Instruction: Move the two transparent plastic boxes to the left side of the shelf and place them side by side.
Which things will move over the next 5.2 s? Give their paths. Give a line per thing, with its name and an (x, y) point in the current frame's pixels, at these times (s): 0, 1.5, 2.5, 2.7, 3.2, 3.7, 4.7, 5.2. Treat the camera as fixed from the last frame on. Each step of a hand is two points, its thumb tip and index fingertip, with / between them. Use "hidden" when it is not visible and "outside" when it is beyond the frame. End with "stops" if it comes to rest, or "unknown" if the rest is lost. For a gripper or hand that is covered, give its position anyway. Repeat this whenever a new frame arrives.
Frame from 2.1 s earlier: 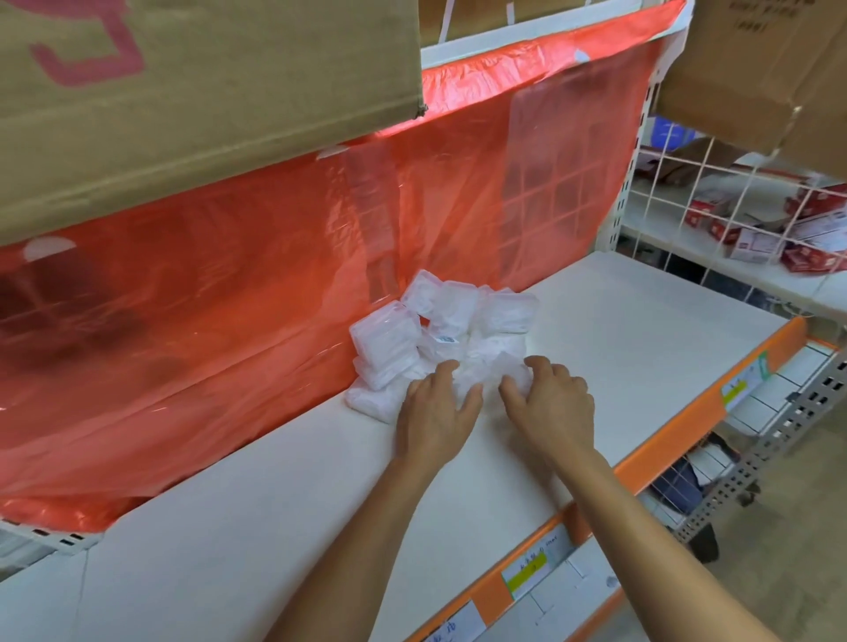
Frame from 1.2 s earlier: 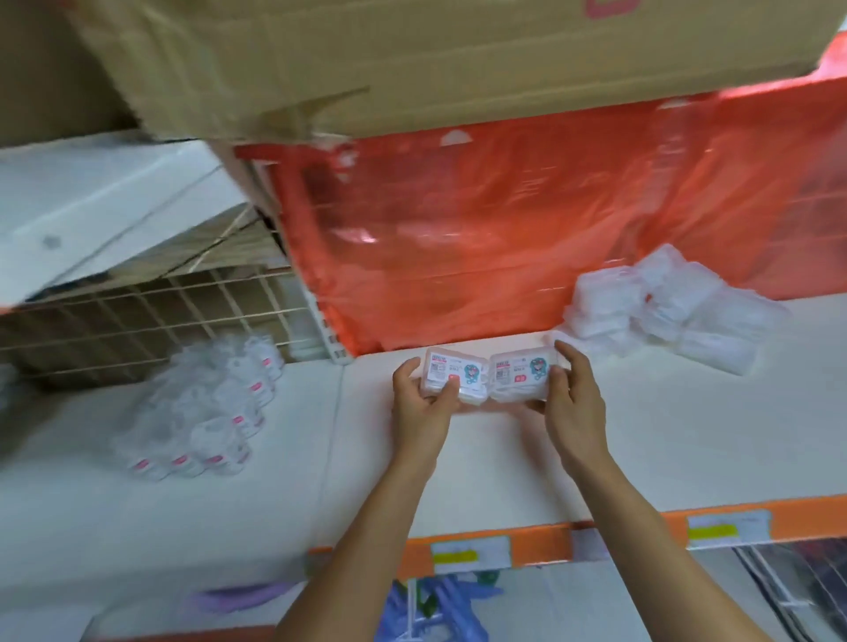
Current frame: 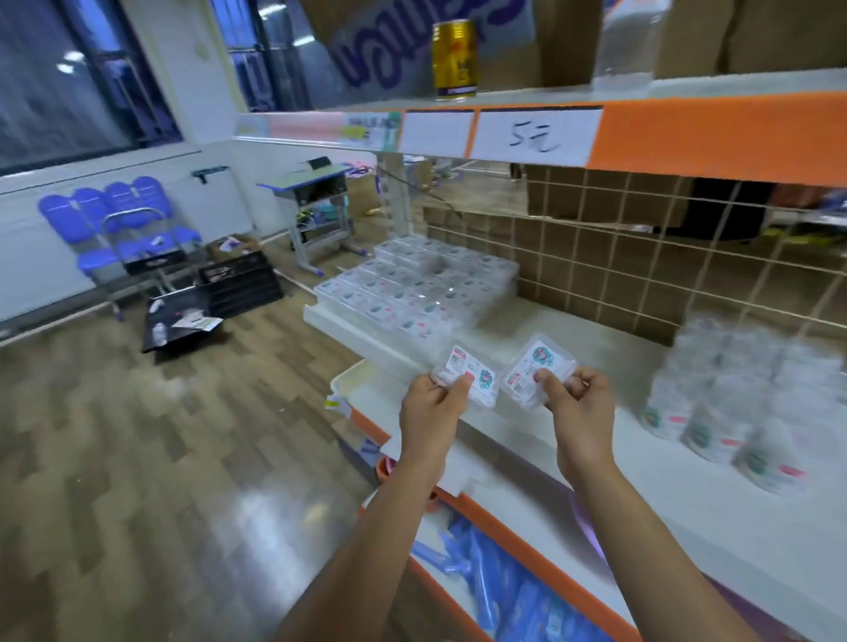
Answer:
transparent plastic box with label: (468, 376) (435, 273) (439, 262) (439, 263) (439, 261) (433, 260) hidden hidden
transparent plastic box with label: (539, 369) (455, 287) (468, 273) (468, 272) (463, 268) (463, 267) hidden hidden
left hand: (466, 370)/(463, 379) (435, 287)/(450, 269) (438, 276)/(446, 258) (438, 276)/(443, 258) (437, 277)/(445, 256) (498, 290)/(507, 283) outside outside
right hand: (535, 368)/(554, 367) (445, 302)/(464, 279) (466, 288)/(483, 271) (467, 286)/(487, 270) (462, 288)/(481, 268) (493, 320)/(517, 297) outside outside

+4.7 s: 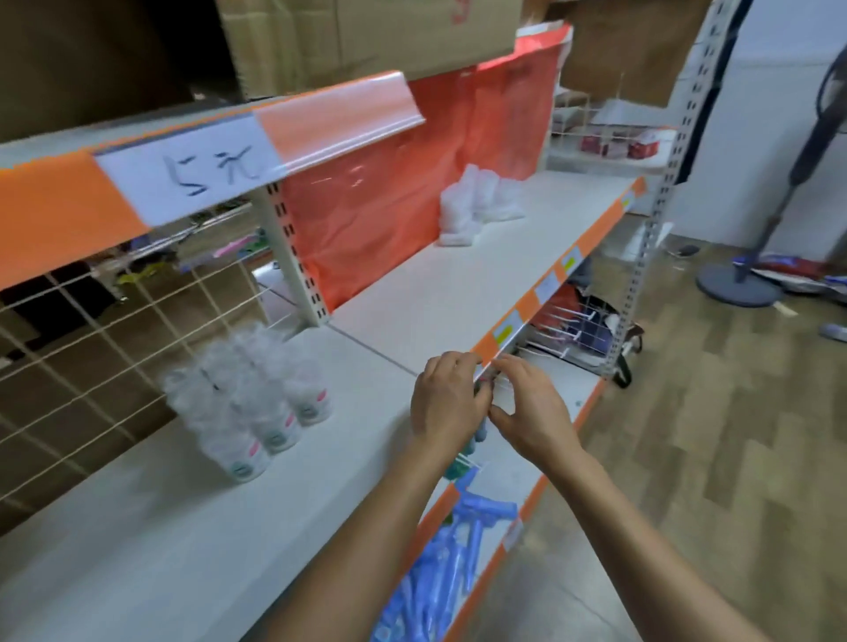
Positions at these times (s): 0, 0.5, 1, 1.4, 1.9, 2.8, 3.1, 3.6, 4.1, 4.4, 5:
transparent plastic box with label: hidden hidden (453, 202) (453, 202) (453, 202) (473, 223) (468, 226) (432, 254) (378, 313) (328, 409) outside
transparent plastic box with label: hidden hidden (510, 210) (510, 210) (510, 210) (506, 224) (510, 211) (473, 230) (429, 286) (390, 362) (202, 581)
left hand: (484, 381)/(476, 362) (522, 300)/(518, 285) (513, 262)/(507, 248) (509, 241)/(493, 222) (475, 212)/(452, 189) (485, 228)/(470, 214) (485, 229)/(457, 215) (452, 253)/(420, 244) (403, 318)/(356, 312) (362, 412)/(299, 415) outside
right hand: (492, 402)/(491, 363) (532, 314)/(534, 290) (536, 266)/(533, 248) (531, 232)/(526, 216) (520, 222)/(514, 205) (521, 227)/(513, 217) (521, 196)/(517, 207) (483, 225)/(474, 208) (449, 306)/(434, 273) (414, 383)/(394, 345) (244, 603)/(181, 540)

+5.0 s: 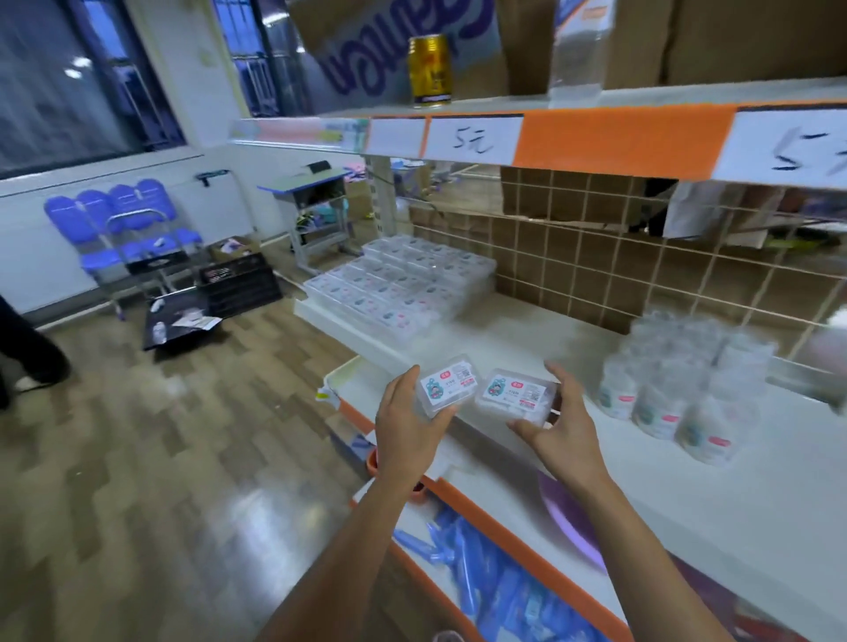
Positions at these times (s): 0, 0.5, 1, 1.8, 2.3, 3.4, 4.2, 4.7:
transparent plastic box with label: (447, 385) (373, 297) (351, 268) (346, 253) (350, 249) (345, 246) (340, 240) hidden
transparent plastic box with label: (517, 396) (422, 295) (390, 270) (367, 265) (369, 259) (364, 254) (365, 252) hidden
left hand: (454, 404)/(417, 365) (377, 310)/(364, 291) (356, 277)/(350, 261) (346, 260)/(350, 247) (347, 257)/(360, 245) (350, 262)/(357, 239) (458, 290)/(471, 292) (652, 456)/(685, 452)
right hand: (511, 426)/(535, 370) (411, 311)/(435, 285) (389, 280)/(412, 259) (371, 277)/(393, 262) (378, 274)/(392, 259) (379, 270)/(399, 255) (459, 317)/(474, 299) (637, 506)/(677, 479)

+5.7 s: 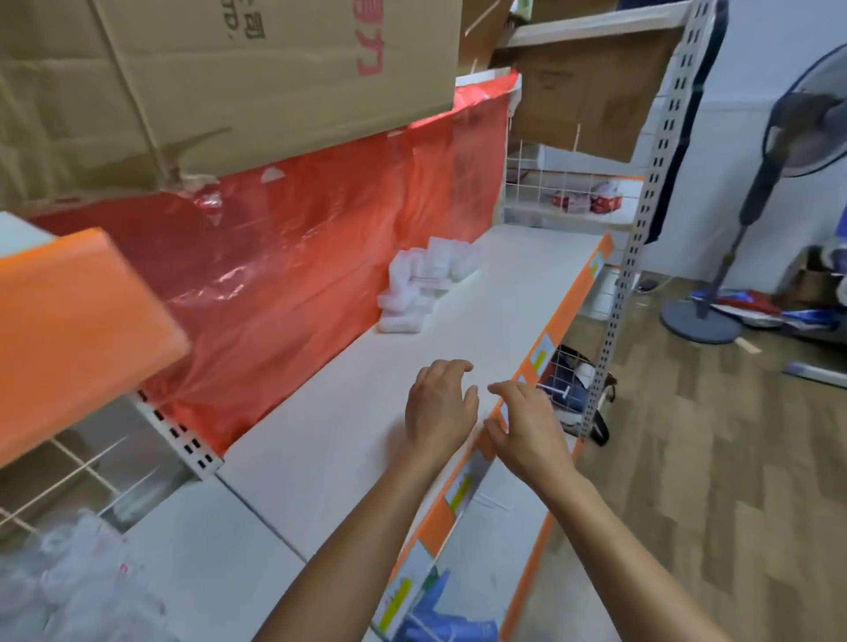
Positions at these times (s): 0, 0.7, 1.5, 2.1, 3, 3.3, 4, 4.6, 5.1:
transparent plastic box with label: hidden (408, 314) (376, 311) (349, 348) (217, 574) outside hidden hidden hidden
transparent plastic box with label: hidden (426, 286) (414, 262) (390, 309) (308, 487) outside hidden hidden hidden
left hand: (467, 384)/(465, 363) (432, 325)/(394, 307) (365, 309)/(369, 325) (341, 357)/(328, 350) (224, 589)/(167, 607) outside unknown
right hand: (492, 416)/(491, 383) (433, 305)/(428, 279) (408, 286)/(417, 271) (393, 330)/(387, 304) (307, 527)/(274, 452) outside unknown

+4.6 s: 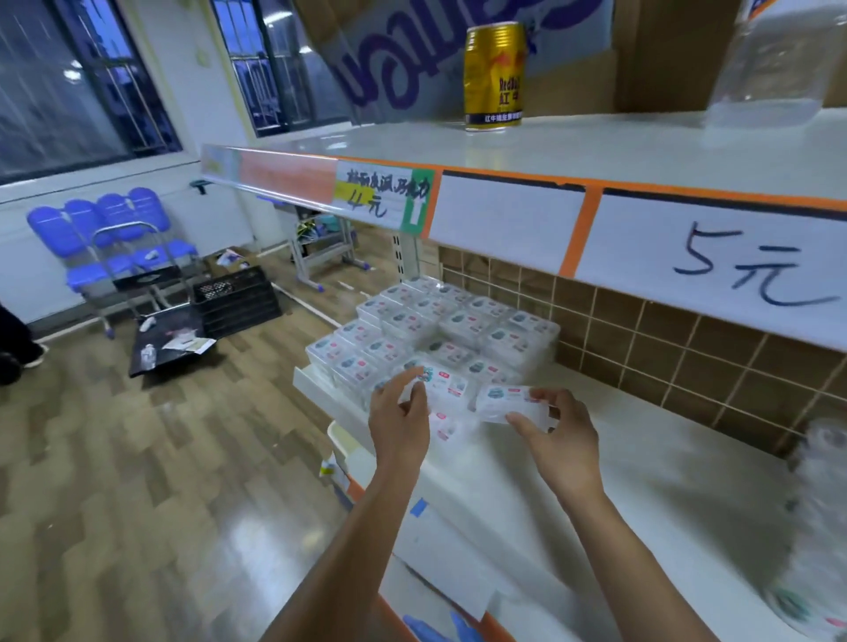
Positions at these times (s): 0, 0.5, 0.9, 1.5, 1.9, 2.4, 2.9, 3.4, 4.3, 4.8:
transparent plastic box with label: (438, 384) (435, 354) (439, 347) (445, 345) stops
transparent plastic box with label: (512, 404) (486, 374) (486, 370) (486, 362) stops
left hand: (416, 379)/(426, 364) (448, 373)/(432, 336) (446, 365)/(430, 355) (448, 376)/(438, 353) (448, 374)/(437, 350) (470, 381)/(481, 358) (775, 580)/(771, 541) unknown
right hand: (508, 409)/(528, 391) (481, 387)/(505, 373) (482, 391)/(499, 369) (484, 379)/(508, 361) (479, 378)/(504, 358) (500, 397)/(535, 374) (746, 605)/(840, 582) unknown

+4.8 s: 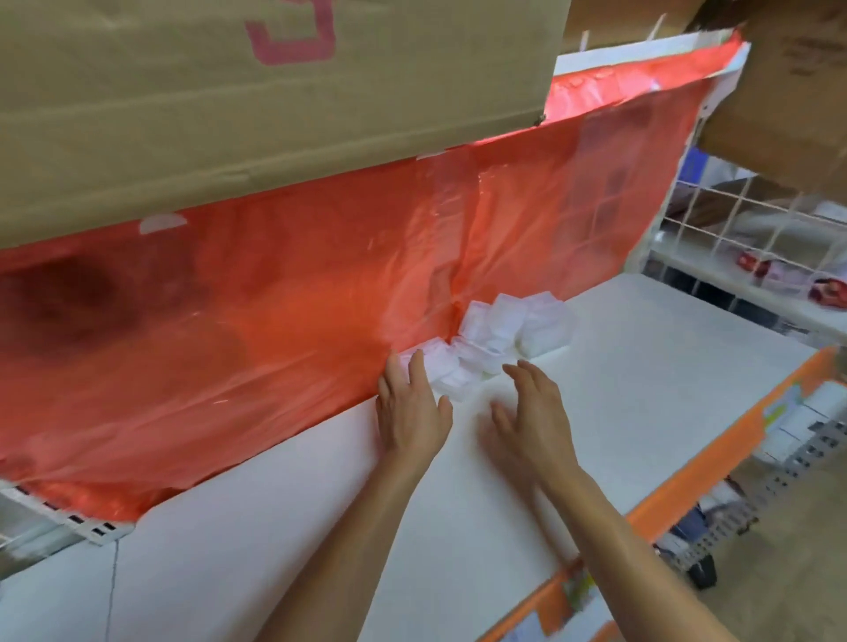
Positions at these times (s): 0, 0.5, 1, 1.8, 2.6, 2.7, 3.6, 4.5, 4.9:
transparent plastic box with label: (426, 360) (425, 362) (408, 359) (185, 613) hidden hidden hidden hidden hidden
transparent plastic box with label: (504, 322) (500, 324) (490, 349) (289, 575) hidden hidden hidden hidden hidden
left hand: (441, 397)/(416, 352) (417, 391)/(412, 353) (391, 374)/(391, 367) outside/(107, 630) unknown
right hand: (500, 402)/(510, 363) (488, 324)/(501, 303) (484, 364)/(495, 338) (302, 608)/(297, 552) unknown

